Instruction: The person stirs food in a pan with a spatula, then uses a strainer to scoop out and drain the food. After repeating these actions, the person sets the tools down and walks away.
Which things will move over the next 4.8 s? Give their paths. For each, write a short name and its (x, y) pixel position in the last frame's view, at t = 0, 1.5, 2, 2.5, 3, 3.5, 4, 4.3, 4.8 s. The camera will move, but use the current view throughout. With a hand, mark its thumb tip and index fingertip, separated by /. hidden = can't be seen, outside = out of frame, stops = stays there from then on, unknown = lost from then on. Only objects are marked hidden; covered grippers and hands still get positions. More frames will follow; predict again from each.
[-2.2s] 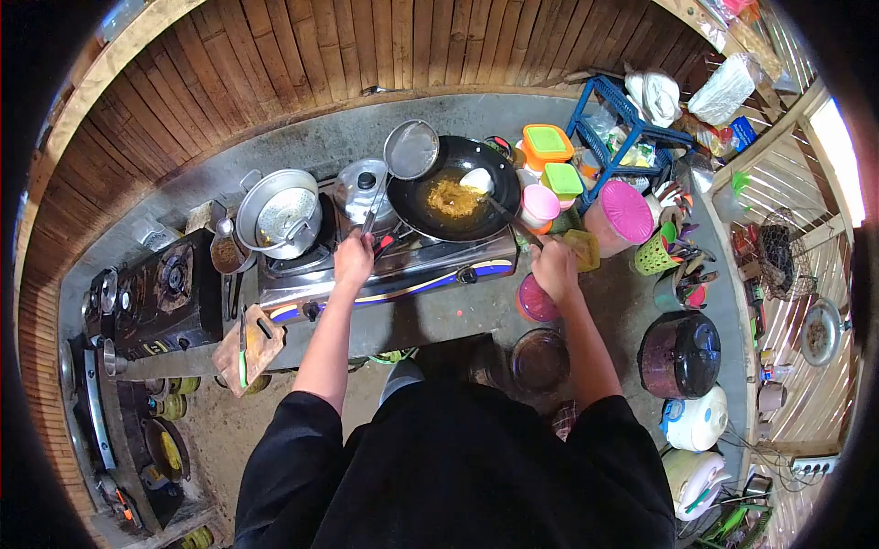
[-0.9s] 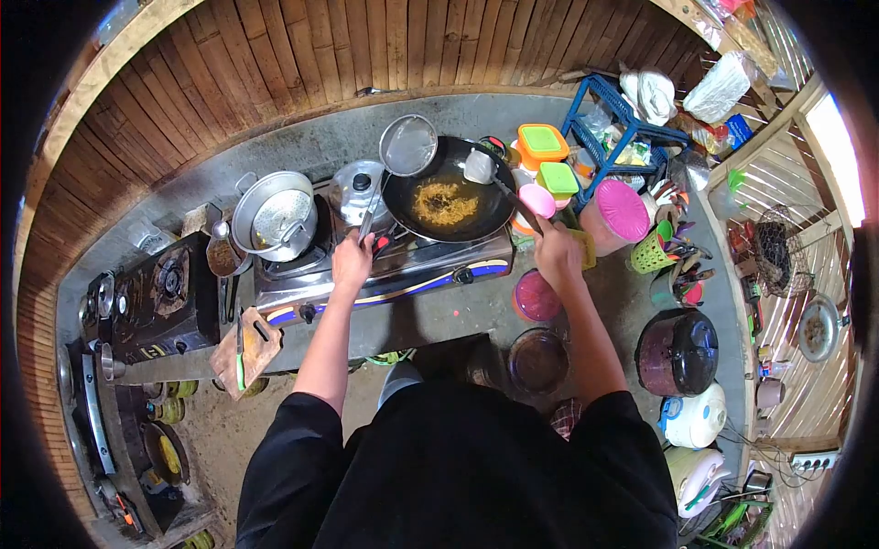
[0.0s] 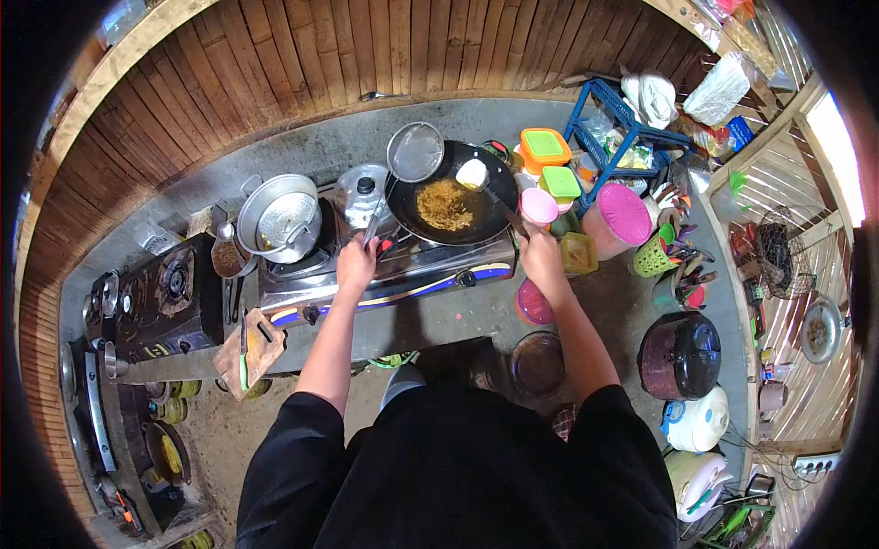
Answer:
metal spatula with dark handle: (500, 203) (495, 203) (490, 206) (484, 217) (490, 196) (489, 216) (495, 223) (491, 204) (487, 219)
right hand: (523, 236)/(528, 222) (514, 238)/(518, 223) (520, 240)/(523, 226) (514, 246)/(515, 230) (518, 227)/(522, 212) (531, 247)/(529, 228) (524, 258)/(527, 240) (523, 245)/(526, 227) (515, 252)/(518, 238)

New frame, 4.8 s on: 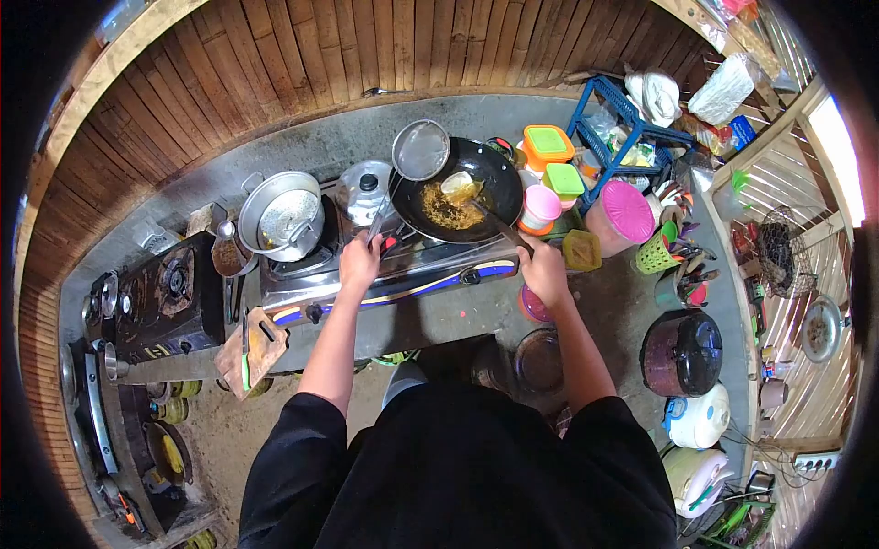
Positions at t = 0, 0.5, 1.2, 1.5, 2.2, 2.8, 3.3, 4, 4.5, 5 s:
metal spatula with dark handle: (493, 217) (515, 215) (507, 198) (483, 219) (489, 229) (484, 206) (503, 197) (489, 212) (491, 219) (491, 219)
right hand: (521, 250)/(524, 236) (539, 250)/(543, 236) (528, 238)/(531, 223) (513, 247)/(515, 232) (522, 256)/(524, 243) (509, 235)/(513, 221) (535, 256)/(535, 230) (521, 260)/(520, 235) (477, 291)/(479, 276) (468, 283)/(477, 281)

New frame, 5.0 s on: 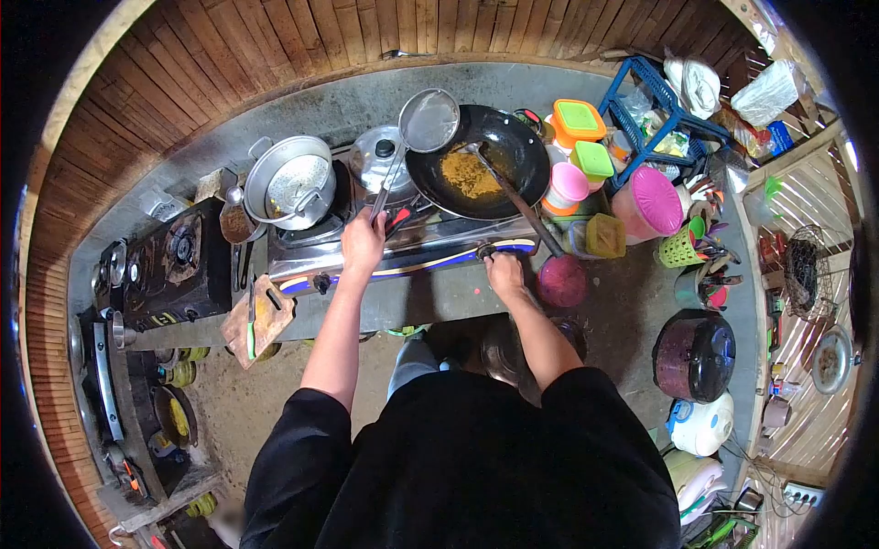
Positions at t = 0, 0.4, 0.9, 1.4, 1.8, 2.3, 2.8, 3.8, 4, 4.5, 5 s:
metal mesh strainer: (427, 125) (428, 126) (433, 126) (433, 127) (431, 127) (427, 123) (427, 120) (452, 131) (451, 130) (443, 128) (440, 124)
metal spatula with dark handle: (512, 194) (512, 194) (509, 186) (541, 162) (544, 178) (529, 186) (520, 180) (508, 133) (515, 137) (536, 142) (536, 184)
left hand: (383, 213)/(376, 216) (383, 214)/(374, 218) (385, 209)/(376, 216) (381, 204)/(373, 210) (376, 198)/(367, 201) (372, 194)/(363, 196) (370, 190)/(361, 192) (399, 189)/(390, 179) (399, 190)/(389, 180) (392, 190)/(382, 183) (388, 188)/(377, 181)
right hand: (485, 261)/(494, 259) (493, 253)/(494, 246) (542, 229)/(536, 207) (579, 165)/(577, 164) (568, 148)/(562, 158) (559, 169)/(552, 166) (549, 182)/(543, 177) (544, 170)/(532, 152) (548, 174)/(537, 157) (570, 178)/(570, 164) (574, 161)/(583, 161)

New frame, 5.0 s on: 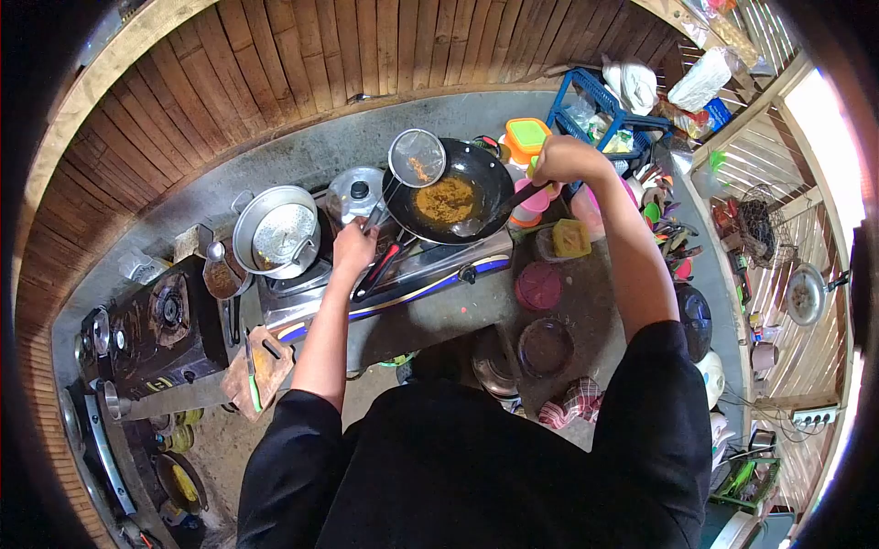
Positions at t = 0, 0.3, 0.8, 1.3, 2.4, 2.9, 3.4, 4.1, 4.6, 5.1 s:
metal spatula with dark handle: (508, 205) (499, 202) (483, 202) (484, 197) (514, 188) (501, 206) (488, 197) (492, 182) (479, 155) (494, 161)
right hand: (541, 181)/(548, 179) (523, 182)/(530, 176) (510, 196)/(516, 193) (502, 207)/(506, 200) (548, 179)/(556, 178) (526, 186)/(539, 182) (510, 195)/(517, 191) (520, 190)/(523, 185) (518, 186)/(513, 169) (527, 187)/(525, 174)

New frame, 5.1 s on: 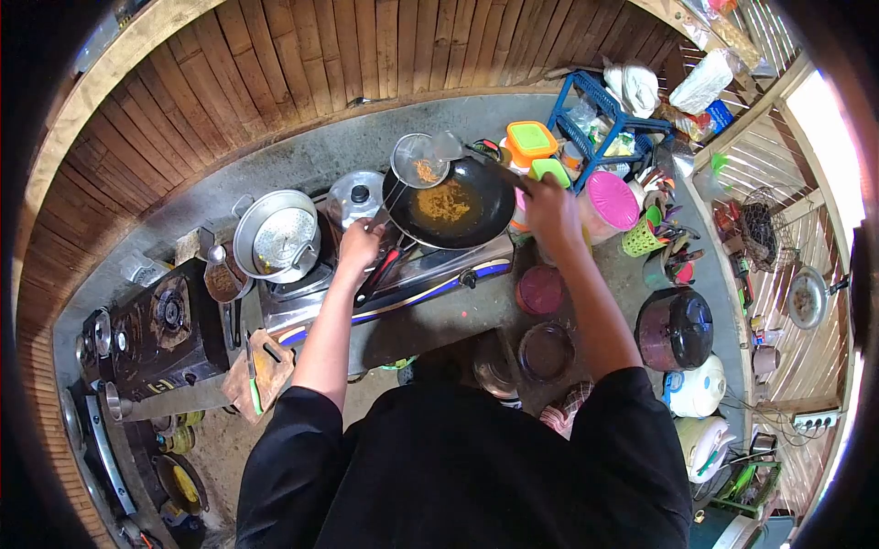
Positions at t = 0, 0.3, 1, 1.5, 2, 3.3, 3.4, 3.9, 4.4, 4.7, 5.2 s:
metal mesh strainer: (419, 165) (414, 162) (412, 160) (406, 158) (400, 156) (426, 166) (421, 165) (416, 161) (408, 158) (407, 156) (399, 160)
metal spatula with dark handle: (493, 166) (511, 193) (497, 209) (484, 202) (489, 198) (498, 168) (505, 166) (513, 215) (484, 210) (474, 205) (482, 200)
right hand: (527, 193)/(525, 179) (550, 188)/(550, 180) (522, 205)/(533, 198) (503, 209)/(508, 202) (516, 211)/(522, 205) (532, 201)/(530, 183) (541, 195)/(545, 179) (547, 200)/(548, 193) (509, 211)/(514, 205) (497, 209)/(504, 206) (508, 212)/(516, 205)

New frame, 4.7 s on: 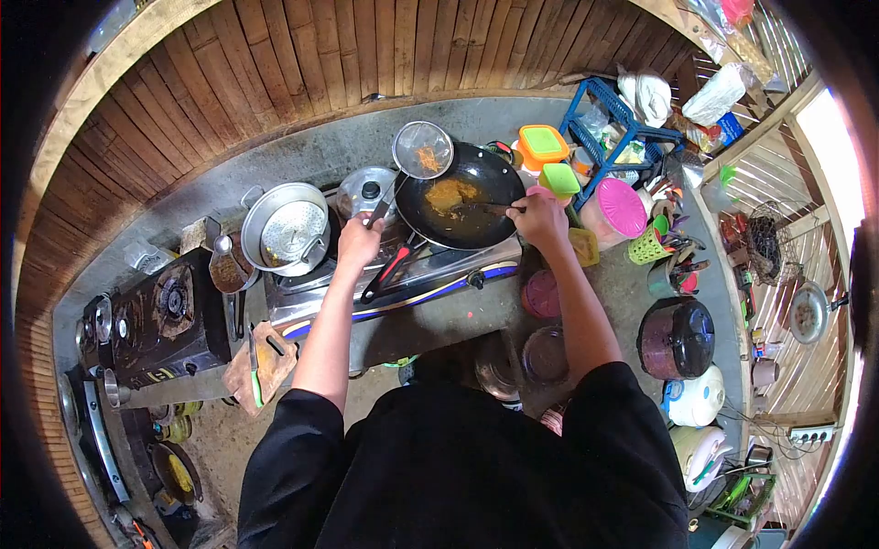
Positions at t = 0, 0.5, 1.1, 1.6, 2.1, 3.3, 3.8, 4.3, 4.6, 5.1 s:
metal mesh strainer: (422, 154) (414, 158) (444, 169) (436, 165) (425, 153) (417, 151) (419, 161) (435, 166) (437, 161) (426, 161)
metal spatula with dark handle: (488, 206) (495, 202) (504, 169) (498, 167) (530, 195) (490, 203) (518, 182) (496, 165) (499, 163) (531, 198)
left hand: (381, 220)/(372, 216) (378, 224)/(368, 218) (401, 227)/(392, 222) (396, 228)/(383, 219) (393, 224)/(381, 220) (384, 224)/(376, 220) (388, 227)/(376, 221) (398, 229)/(388, 225) (397, 226)/(387, 220) (391, 227)/(381, 221)
right hand: (510, 211)/(517, 209) (520, 214)/(528, 208) (532, 201)/(535, 186) (539, 210)/(530, 189) (562, 201)/(569, 194) (518, 217)/(525, 211) (551, 196)/(555, 190) (538, 209)/(530, 190) (539, 210)/(532, 192) (569, 198)/(571, 188)

